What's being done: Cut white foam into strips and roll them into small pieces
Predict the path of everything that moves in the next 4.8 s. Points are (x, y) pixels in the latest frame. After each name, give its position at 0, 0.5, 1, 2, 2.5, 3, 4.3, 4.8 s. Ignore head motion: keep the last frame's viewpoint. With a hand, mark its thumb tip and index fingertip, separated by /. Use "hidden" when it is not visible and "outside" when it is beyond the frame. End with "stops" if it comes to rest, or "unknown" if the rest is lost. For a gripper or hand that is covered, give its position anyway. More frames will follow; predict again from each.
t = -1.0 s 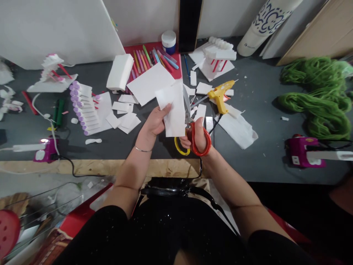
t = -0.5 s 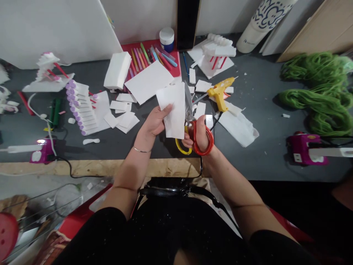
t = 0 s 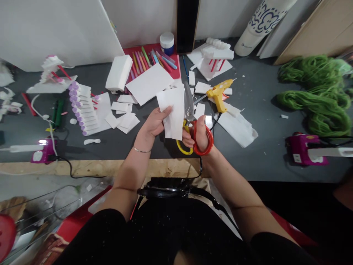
scissors with red and yellow handles: (191, 121) (208, 107) (202, 104) (210, 103) (209, 100) (211, 99) (216, 99) (216, 99)
white foam piece: (172, 111) (170, 107) (166, 106) (179, 109) (189, 127) (179, 103) (180, 116) (178, 114)
left hand: (173, 106)/(175, 110) (160, 98)/(170, 98) (148, 92)/(158, 92) (143, 92)/(134, 80) (173, 103)/(177, 105) (166, 103)/(165, 106) (167, 112)/(164, 115) (164, 106)/(163, 113)
right hand: (205, 110)/(189, 136) (196, 109)/(194, 108) (183, 107)/(190, 103) (192, 111)/(197, 101) (203, 114)/(197, 108) (208, 100)/(197, 103) (200, 110)/(204, 95) (197, 111)/(202, 97)

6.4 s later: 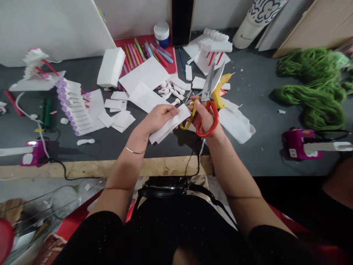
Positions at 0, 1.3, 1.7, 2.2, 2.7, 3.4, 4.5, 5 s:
white foam piece: (170, 124) (171, 126) (173, 124) (173, 124) (172, 126) (174, 120) (184, 106) (178, 105)
left hand: (185, 108)/(178, 119) (183, 118)/(178, 123) (177, 124)/(172, 129) (172, 128)/(167, 133) (156, 120)/(155, 125) (175, 119)/(163, 126) (181, 108)/(176, 117) (181, 106)/(171, 111)
right hand: (194, 100)/(190, 100) (183, 109)/(188, 101) (187, 106)/(193, 99) (189, 107)/(193, 99) (185, 109)/(190, 101) (189, 105)/(194, 96) (182, 105)/(191, 95) (179, 108)/(185, 97)

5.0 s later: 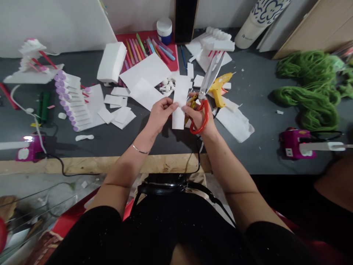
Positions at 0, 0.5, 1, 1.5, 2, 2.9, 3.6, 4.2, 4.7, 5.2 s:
scissors with red and yellow handles: (201, 97) (206, 95) (206, 96) (203, 97) (196, 103) (178, 125) (180, 122) stops
white foam piece: (180, 102) (175, 99) (185, 104) (182, 107) (166, 97) (149, 95) (153, 93) (152, 92) (152, 92) (158, 94)
left hand: (183, 104)/(172, 109) (177, 102)/(169, 108) (185, 110)/(181, 105) (189, 113)/(184, 115) (176, 100)/(173, 102) (140, 87)/(144, 89) (153, 90)/(156, 90) (151, 90)/(154, 88) (151, 88)/(153, 86) (159, 92)/(160, 88)
right hand: (180, 106)/(187, 94) (183, 104)/(192, 95) (186, 104)/(190, 95) (183, 106)/(189, 96) (177, 113)/(185, 102) (186, 124)/(173, 137) (182, 116)/(173, 133) (183, 111)/(172, 132) stops

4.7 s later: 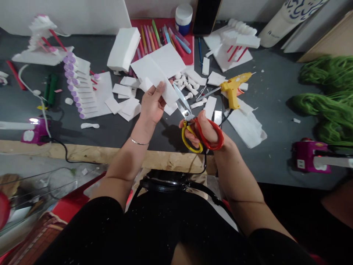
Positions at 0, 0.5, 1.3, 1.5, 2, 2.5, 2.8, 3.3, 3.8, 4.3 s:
white foam piece: (163, 84) (169, 87) (169, 88) (170, 88) (174, 88) (173, 88) (176, 90) (175, 89) (175, 90) (178, 92)
left hand: (163, 80)/(165, 78) (171, 85)/(172, 80) (170, 85)/(170, 81) (173, 86)/(173, 82) (177, 87)/(176, 84) (177, 88)/(177, 87) (181, 91)/(179, 93) (182, 90)/(179, 96) (179, 89)/(177, 94) (183, 91)/(180, 97)
right hand: (197, 109)/(179, 128) (198, 107)/(181, 128) (202, 106)/(179, 126) (203, 105)/(179, 126) (204, 102)/(179, 125) (205, 103)/(178, 124) (206, 101)/(176, 120) (206, 104)/(177, 122) (205, 107)/(183, 118) (207, 106)/(185, 127)

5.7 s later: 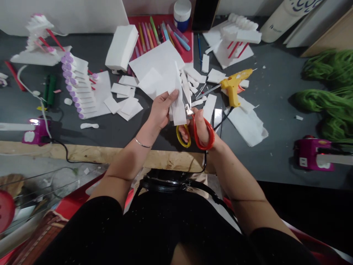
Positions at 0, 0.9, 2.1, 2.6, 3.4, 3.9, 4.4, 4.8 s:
scissors with red and yellow handles: (189, 112) (191, 111) (193, 110) (193, 109) (194, 109) (194, 109) (211, 97) (218, 95)
white foam piece: (176, 94) (181, 96) (182, 99) (183, 99) (184, 99) (183, 99) (182, 95) (179, 90)
left hand: (180, 87)/(178, 97) (183, 89)/(184, 97) (186, 93)/(184, 102) (188, 94)/(185, 103) (188, 94)/(185, 103) (188, 95)/(185, 104) (180, 88)/(183, 93) (164, 81)/(177, 81)
right hand: (199, 108)/(186, 119) (199, 107)/(188, 118) (201, 108)/(189, 117) (205, 106)/(193, 117) (203, 106)/(195, 117) (202, 104)/(195, 115) (213, 98)/(202, 102) (198, 103)/(207, 95)

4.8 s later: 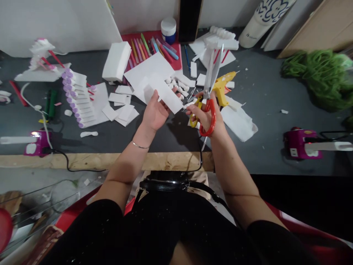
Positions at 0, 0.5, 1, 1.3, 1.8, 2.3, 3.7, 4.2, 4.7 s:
scissors with red and yellow handles: (206, 96) (200, 99) (196, 102) (210, 96) (211, 96) (209, 96) (199, 100) (206, 97) (209, 94)
white foam piece: (168, 94) (172, 97) (171, 102) (177, 111) (180, 122) stops
white foam sheet: (144, 88) (144, 88) (144, 88) (144, 88) (144, 88) (153, 93) (165, 85) (185, 104) (188, 103)
white foam strip: hidden hidden (167, 113) (167, 121) (169, 123) (169, 123) (169, 123) hidden hidden
left hand: (157, 88)/(169, 87) (160, 88)/(172, 88) (173, 99)/(169, 95) (180, 111)/(175, 105) (146, 102)/(142, 101) (138, 88)/(133, 86) (159, 82)/(162, 82) (183, 102)/(183, 103) (189, 104)/(183, 108)
right hand: (189, 105)/(196, 98) (180, 108)/(190, 100) (181, 112)/(188, 105) (197, 97)/(198, 99) (197, 96)/(200, 97) (195, 98)/(198, 98) (200, 97)/(190, 105) (187, 105)/(194, 99) (191, 102)/(195, 96)

